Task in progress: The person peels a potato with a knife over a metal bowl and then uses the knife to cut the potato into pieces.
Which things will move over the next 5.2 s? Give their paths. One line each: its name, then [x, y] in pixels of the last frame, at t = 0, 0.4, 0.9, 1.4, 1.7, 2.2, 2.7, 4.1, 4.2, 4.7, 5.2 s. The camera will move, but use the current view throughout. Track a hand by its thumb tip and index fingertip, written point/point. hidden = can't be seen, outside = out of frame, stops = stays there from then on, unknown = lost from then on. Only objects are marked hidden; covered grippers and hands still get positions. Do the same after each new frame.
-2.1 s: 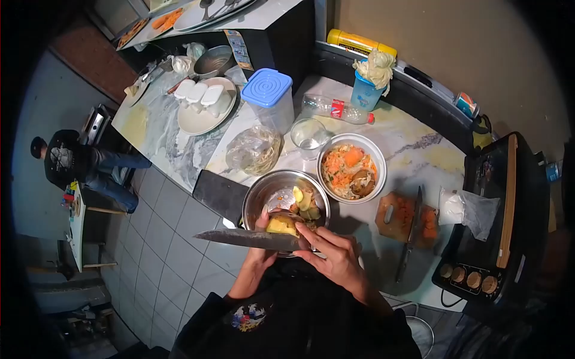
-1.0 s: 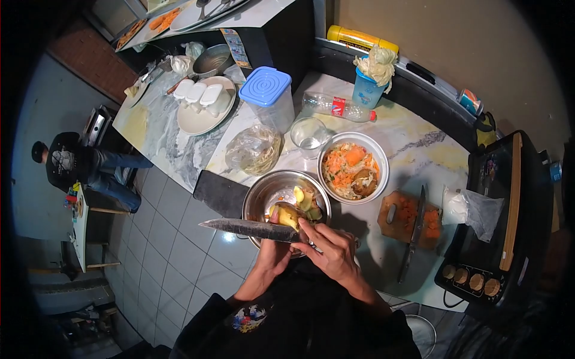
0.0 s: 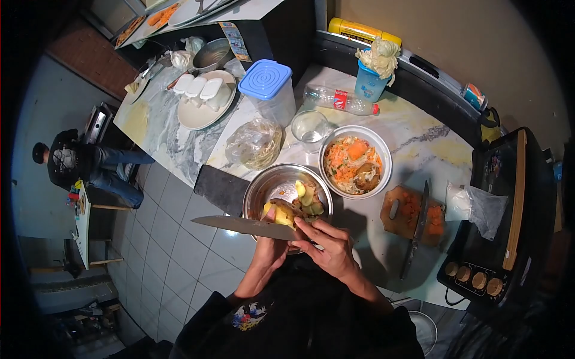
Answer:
yellow partly peeled potato: [280, 215] [285, 214] [270, 211] [279, 212] [287, 212] [317, 212] [330, 208] [324, 211] [326, 212] [329, 212] [324, 212]
large kitchen knife with shiny steel blade: [262, 229] [268, 211] [274, 196] [294, 181] [321, 175] [356, 180] [370, 180] [361, 186] stops
left hand: [269, 208]/[286, 209] [269, 205]/[291, 203] [251, 204]/[272, 197] [286, 229]/[267, 191] [302, 234]/[270, 196] [185, 209]/[212, 172] [240, 238]/[255, 205] [206, 195]/[261, 164] [210, 208]/[257, 167] [305, 234]/[296, 198] [292, 222]/[294, 206]
right hand: [296, 243]/[297, 218] [305, 230]/[304, 219] [307, 220]/[311, 207] [303, 216]/[304, 206] [301, 220]/[303, 204] [333, 214]/[332, 198] [343, 212]/[347, 193] [334, 215]/[342, 195] stops

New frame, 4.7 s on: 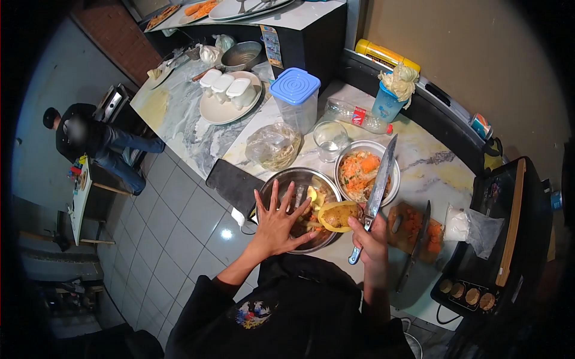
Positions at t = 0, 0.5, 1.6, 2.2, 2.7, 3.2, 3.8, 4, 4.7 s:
yellow partly peeled potato: [341, 216] [336, 216] [299, 209] [299, 205] [299, 207] [300, 208] [300, 206] [297, 209] [294, 208]
large kitchen knife with shiny steel blade: [376, 199] [373, 196] [343, 178] [286, 224] [282, 225] [279, 224] [275, 222] [285, 217] [277, 229]
left hand: [315, 235]/[310, 201] [307, 220]/[309, 206] [285, 189]/[311, 192] [279, 192]/[307, 194] [281, 193]/[310, 196] [281, 193]/[309, 194] [282, 198]/[304, 190] [280, 201]/[301, 194] [273, 195]/[298, 189]
right hand: [349, 219]/[356, 205] [347, 219]/[355, 204] [334, 208]/[336, 197] [310, 245]/[320, 212] [305, 245]/[312, 212] [303, 245]/[311, 211] [303, 244]/[309, 212] [313, 243]/[324, 204] [302, 247]/[315, 210]

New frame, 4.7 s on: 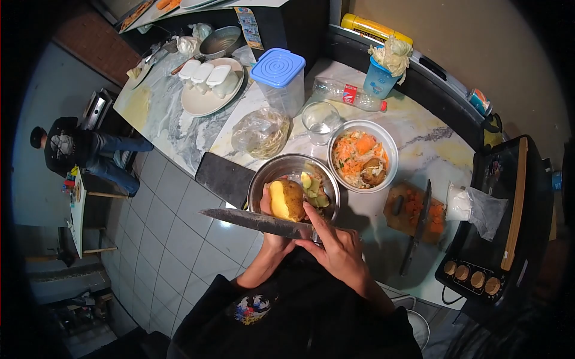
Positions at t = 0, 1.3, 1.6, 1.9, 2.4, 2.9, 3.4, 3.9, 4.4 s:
yellow partly peeled potato: [287, 200] [295, 204] stops
large kitchen knife with shiny steel blade: [270, 225] [268, 223] [267, 219] [268, 221] [271, 214] [272, 210] [275, 211] [273, 209] [276, 206]
left hand: [263, 189]/[289, 178] [272, 197]/[292, 180] [276, 200]/[292, 182] [275, 200]/[293, 182] [283, 203]/[291, 181] [278, 200]/[288, 182] [266, 187]/[295, 176] [278, 191]/[295, 180] [280, 192]/[297, 182]
right hand: [299, 242]/[309, 203] [300, 244]/[313, 202] [299, 240]/[314, 197] [302, 242]/[318, 200] [304, 235]/[319, 192] [308, 232]/[319, 191] [310, 232]/[322, 194] [308, 233]/[317, 199] [311, 230]/[323, 196]

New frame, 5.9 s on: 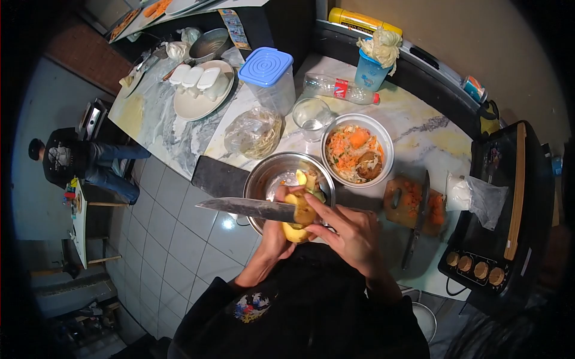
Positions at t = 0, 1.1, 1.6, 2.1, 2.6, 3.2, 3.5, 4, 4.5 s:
yellow partly peeled potato: [297, 218] [301, 228] [289, 215] [277, 205] [278, 201] [281, 197] [285, 199] [289, 202] [297, 223]
large kitchen knife with shiny steel blade: [272, 211] [276, 218] [279, 180] [291, 174] [299, 173] [265, 212] [266, 211] [263, 212] [267, 202]
left hand: [281, 192]/[301, 186] [286, 195]/[311, 198] [268, 195]/[290, 189] [256, 186]/[284, 188] [258, 183]/[282, 185] [262, 184]/[285, 181] [265, 189]/[287, 186] [269, 192]/[291, 189] [276, 200]/[298, 197]
right hand: [308, 232]/[308, 195] [316, 235]/[310, 200] [316, 209]/[320, 182] [317, 199]/[319, 193] [323, 203]/[322, 193] [293, 230]/[297, 198] [295, 229]/[304, 195] [293, 230]/[304, 194] [296, 223]/[308, 187]

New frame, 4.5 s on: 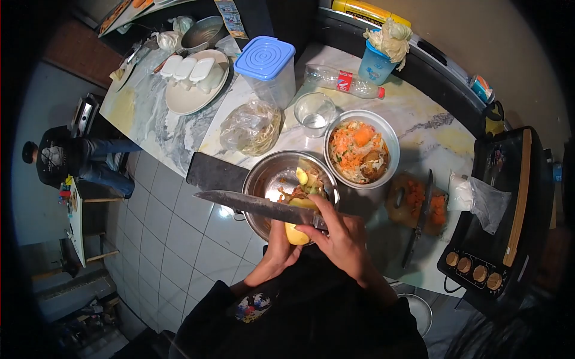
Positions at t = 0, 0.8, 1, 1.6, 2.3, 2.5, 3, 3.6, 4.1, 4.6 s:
yellow partly peeled potato: [299, 227] [297, 227] [293, 207] [286, 205] [290, 206] [291, 207] [289, 206] [290, 208] [282, 205] [286, 204]
large kitchen knife with shiny steel blade: [269, 209] [269, 212] [270, 222] [271, 233] [266, 228] [267, 229] [269, 230] [268, 231] [267, 236] [270, 231]
left hand: [277, 203]/[300, 199] [278, 202]/[301, 199] [271, 197]/[294, 192] [262, 193]/[289, 188] [269, 195]/[298, 191] [271, 197]/[297, 194] [265, 196]/[288, 189] [265, 199]/[288, 193] [255, 195]/[280, 186] [261, 196]/[293, 184]
right hand: [299, 230]/[312, 194] [298, 233]/[313, 202] [304, 238]/[314, 207] [301, 248]/[314, 221] [297, 246]/[310, 221] [297, 245]/[312, 219] [298, 247]/[314, 219] [299, 245]/[315, 221] [298, 252]/[316, 229] [300, 246]/[315, 226]

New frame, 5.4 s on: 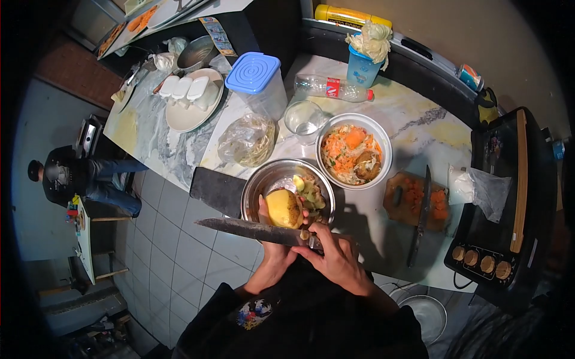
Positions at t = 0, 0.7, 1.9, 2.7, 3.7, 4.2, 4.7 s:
yellow partly peeled potato: [284, 209] [284, 211] [294, 211] [296, 214] [297, 227] [304, 246] [277, 213]
large kitchen knife with shiny steel blade: [267, 233] [265, 231] [270, 229] [272, 227] [275, 222] [278, 227] [267, 201]
left hand: [255, 199]/[291, 197] [258, 201]/[295, 200] [268, 201]/[293, 192] [272, 199]/[299, 194] [283, 205]/[297, 195] [293, 217]/[305, 208] [257, 196]/[279, 193]
right hand: [296, 251]/[311, 227] [295, 249]/[315, 231] [303, 246]/[321, 222] [307, 245]/[323, 221] [312, 240]/[333, 219] [322, 246]/[329, 217] [299, 224]/[309, 191]

